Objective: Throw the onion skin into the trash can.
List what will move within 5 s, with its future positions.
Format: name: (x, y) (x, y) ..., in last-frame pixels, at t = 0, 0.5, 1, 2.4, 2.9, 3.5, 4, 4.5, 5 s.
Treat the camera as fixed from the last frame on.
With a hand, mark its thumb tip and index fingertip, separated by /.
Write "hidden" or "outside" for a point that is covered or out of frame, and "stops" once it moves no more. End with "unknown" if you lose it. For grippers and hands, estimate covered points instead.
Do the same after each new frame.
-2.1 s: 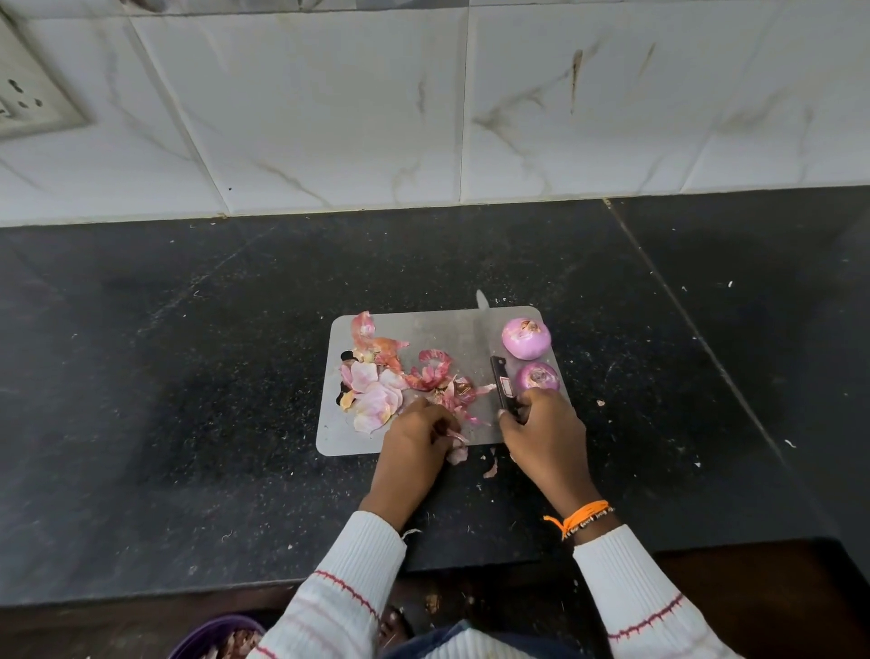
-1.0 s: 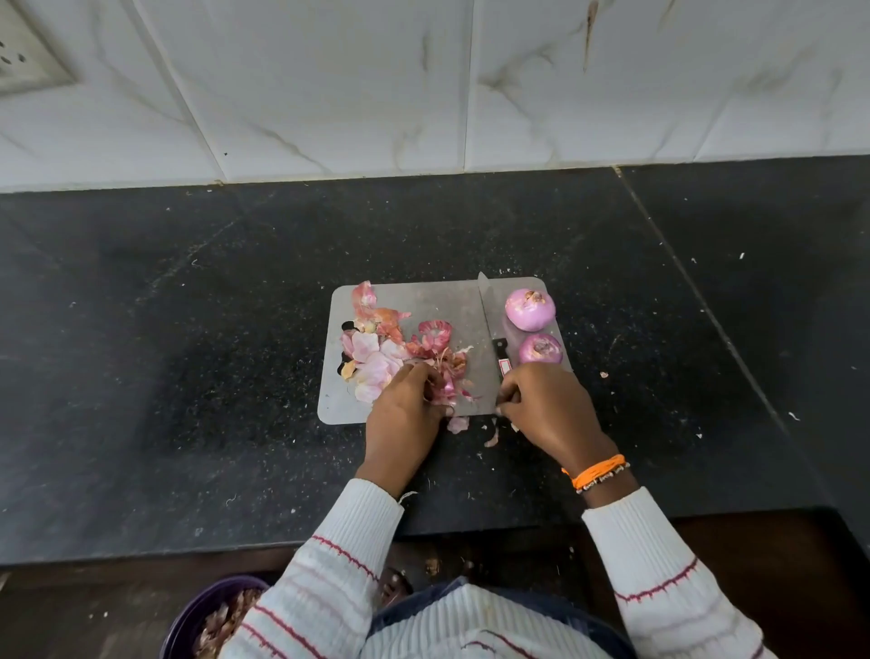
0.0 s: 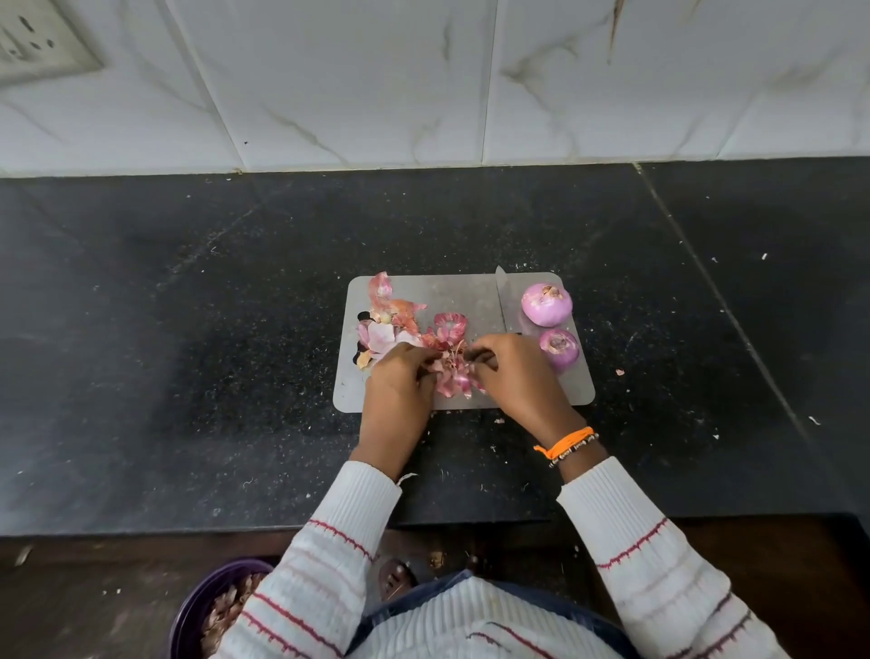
pile of pink onion skins: (428, 342) (420, 336) (420, 343) (418, 350) (306, 414) outside outside (183, 645) hidden
left hand: (430, 374)/(437, 351) (412, 369)/(401, 317) (409, 367)/(395, 266) (408, 362)/(418, 344) (299, 424)/(297, 395) outside outside (185, 657)/(180, 643) outside/(123, 641)
right hand: (473, 361)/(463, 348) (445, 360)/(451, 322) (437, 355)/(429, 271) (431, 347)/(412, 331) (319, 409)/(280, 392) outside outside/(167, 652) (197, 637)/(189, 621) (158, 634)/(154, 622)

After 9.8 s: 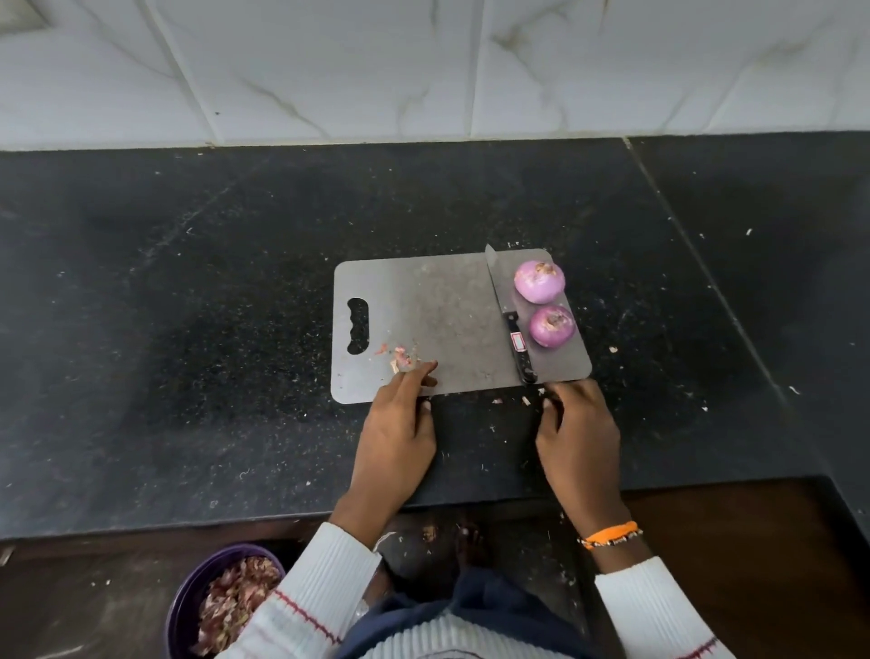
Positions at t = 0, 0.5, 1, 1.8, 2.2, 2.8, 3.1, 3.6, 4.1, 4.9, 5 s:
small onion skin scraps: (400, 357) (400, 357) (400, 357) (400, 357) (391, 354) (402, 351) (407, 356) (423, 344) (440, 332) (461, 342) (451, 342)
left hand: (419, 403)/(435, 357) (411, 406)/(435, 357) (386, 404)/(412, 352) (343, 410)/(359, 363) (336, 414)/(355, 374) (386, 379)/(387, 335) (355, 382)/(366, 340) (339, 387)/(358, 344) (377, 377)/(382, 342) (408, 374)/(416, 370) (400, 366)/(413, 361)
right hand: (545, 404)/(547, 384) (509, 438)/(512, 389) (496, 433)/(484, 427) (447, 387)/(430, 401) (426, 388)/(386, 369) (413, 385)/(422, 338) (423, 362)/(401, 315) (430, 384)/(416, 380) (444, 336)/(440, 326) (462, 342)/(457, 332) (457, 343)/(450, 332)

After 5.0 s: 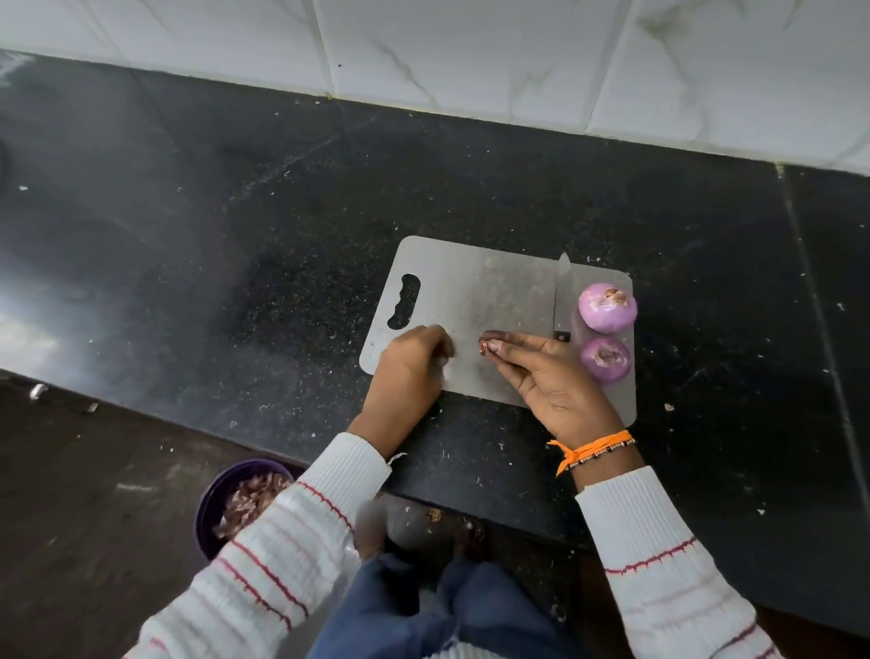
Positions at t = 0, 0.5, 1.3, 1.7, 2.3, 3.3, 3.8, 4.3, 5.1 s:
small onion skin scraps: (484, 347) (254, 404) (189, 518) hidden hidden hidden hidden hidden hidden
light pink peeled onion: (608, 308) (608, 308) (608, 308) (608, 308) (608, 308) (608, 308) (608, 308) (615, 310) (518, 286)
darker purple peeled onion: (605, 360) (605, 360) (605, 360) (605, 360) (605, 360) (605, 360) (605, 360) (599, 365) (562, 317)
left hand: (430, 354)/(444, 353) (218, 442)/(206, 425) (168, 553)/(154, 549) (189, 536)/(191, 536) (160, 517)/(161, 508) (280, 399)/(285, 394) (502, 360)/(521, 354) (601, 317)/(616, 281) (518, 306)/(512, 262)
right hand: (490, 349)/(485, 336) (268, 405)/(246, 398) (191, 524)/(188, 521) (228, 511)/(220, 510) (187, 501)/(177, 498) (315, 408)/(303, 392) (559, 365)/(547, 349) (591, 373)/(608, 335) (555, 334)/(578, 292)

